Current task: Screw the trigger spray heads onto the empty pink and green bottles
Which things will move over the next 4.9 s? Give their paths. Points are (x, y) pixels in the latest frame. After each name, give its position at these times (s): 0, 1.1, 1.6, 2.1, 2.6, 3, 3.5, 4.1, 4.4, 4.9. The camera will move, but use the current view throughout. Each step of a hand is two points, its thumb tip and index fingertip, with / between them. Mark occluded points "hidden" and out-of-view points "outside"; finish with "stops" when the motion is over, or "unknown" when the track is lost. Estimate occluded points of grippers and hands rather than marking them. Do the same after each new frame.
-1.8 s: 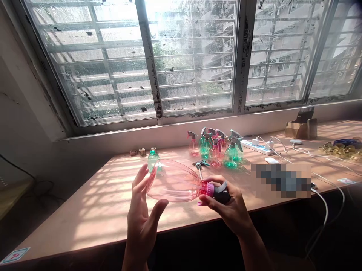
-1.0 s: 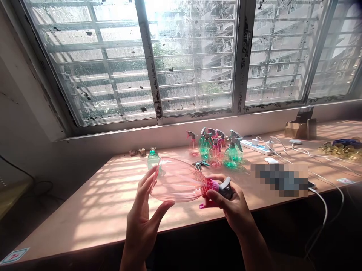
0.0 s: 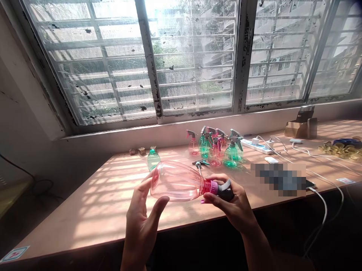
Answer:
pink and grey trigger spray head: (222, 190) (223, 189) (219, 189) (217, 191) (214, 191) (218, 189) (220, 188) (221, 188) (215, 190) (219, 189)
right hand: (204, 195)/(206, 183) (207, 189)/(206, 181) (203, 191)/(203, 182) (200, 193)/(202, 182) (197, 196)/(199, 184) (202, 190)/(203, 182) (204, 189)/(204, 181) (205, 188)/(206, 180) (198, 194)/(201, 183) (203, 190)/(205, 181)

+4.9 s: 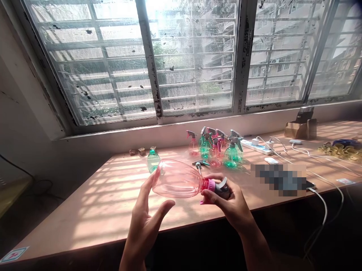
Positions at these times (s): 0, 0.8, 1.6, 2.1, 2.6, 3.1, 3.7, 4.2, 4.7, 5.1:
left hand: (169, 196)/(157, 172) (164, 191)/(154, 171) (168, 196)/(157, 174) (166, 195)/(156, 176) (163, 193)/(156, 178) (164, 194)/(158, 178) (162, 193)/(160, 180) (168, 198)/(161, 177) (172, 197)/(164, 177) (171, 197)/(165, 178)
right hand: (204, 190)/(205, 181) (197, 196)/(199, 185) (202, 191)/(203, 182) (202, 191)/(203, 182) (202, 192)/(202, 183) (203, 193)/(204, 183) (204, 191)/(204, 182) (208, 187)/(208, 182) (209, 186)/(208, 184) (211, 184)/(208, 183)

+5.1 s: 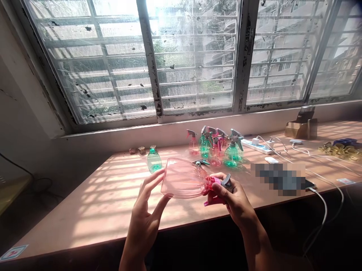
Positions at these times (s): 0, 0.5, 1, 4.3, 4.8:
translucent pink bottle: (184, 178) (182, 180) (183, 180) (191, 155) (191, 155)
pink and grey trigger spray head: (223, 186) (221, 188) (222, 188) (192, 139) (192, 139)
translucent green bottle: (154, 160) (154, 160) (154, 160) (154, 160) (163, 166)
left hand: (171, 196)/(165, 177) (168, 196)/(164, 177) (169, 197)/(167, 182) (175, 155)/(173, 142) (164, 161)/(158, 157)

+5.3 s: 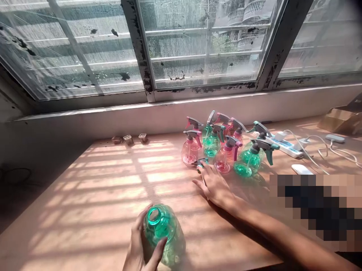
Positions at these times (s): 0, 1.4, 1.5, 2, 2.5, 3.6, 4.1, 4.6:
translucent green bottle: (161, 229) (179, 243) (176, 241) (184, 231) (187, 235) (190, 235) stops
green and grey trigger spray head: (200, 163) (237, 219) (231, 225) (230, 253) (232, 259) (235, 255) (234, 255) (234, 259)
left hand: (158, 233)/(145, 210) (175, 263)/(161, 221) (174, 260)/(161, 219) (177, 249)/(164, 210) (176, 253)/(167, 218) (175, 253)/(168, 219) (173, 251)/(166, 219) (177, 251)/(166, 220)
right hand: (194, 182)/(196, 168) (223, 216)/(235, 199) (215, 227)/(225, 201) (216, 254)/(215, 231) (216, 257)/(214, 242) (223, 253)/(220, 239) (219, 250)/(218, 240) (220, 256)/(219, 243)

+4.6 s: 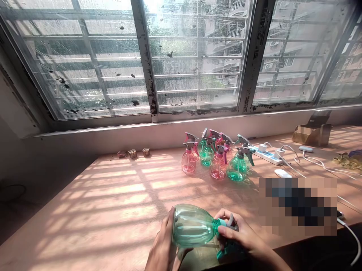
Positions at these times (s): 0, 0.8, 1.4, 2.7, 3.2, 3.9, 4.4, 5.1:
left hand: (182, 241)/(172, 210) (191, 254)/(170, 212) (189, 250)/(171, 211) (184, 244)/(170, 211) (185, 247)/(171, 210) (187, 248)/(173, 212) (188, 251)/(172, 213) (184, 246)/(169, 211)

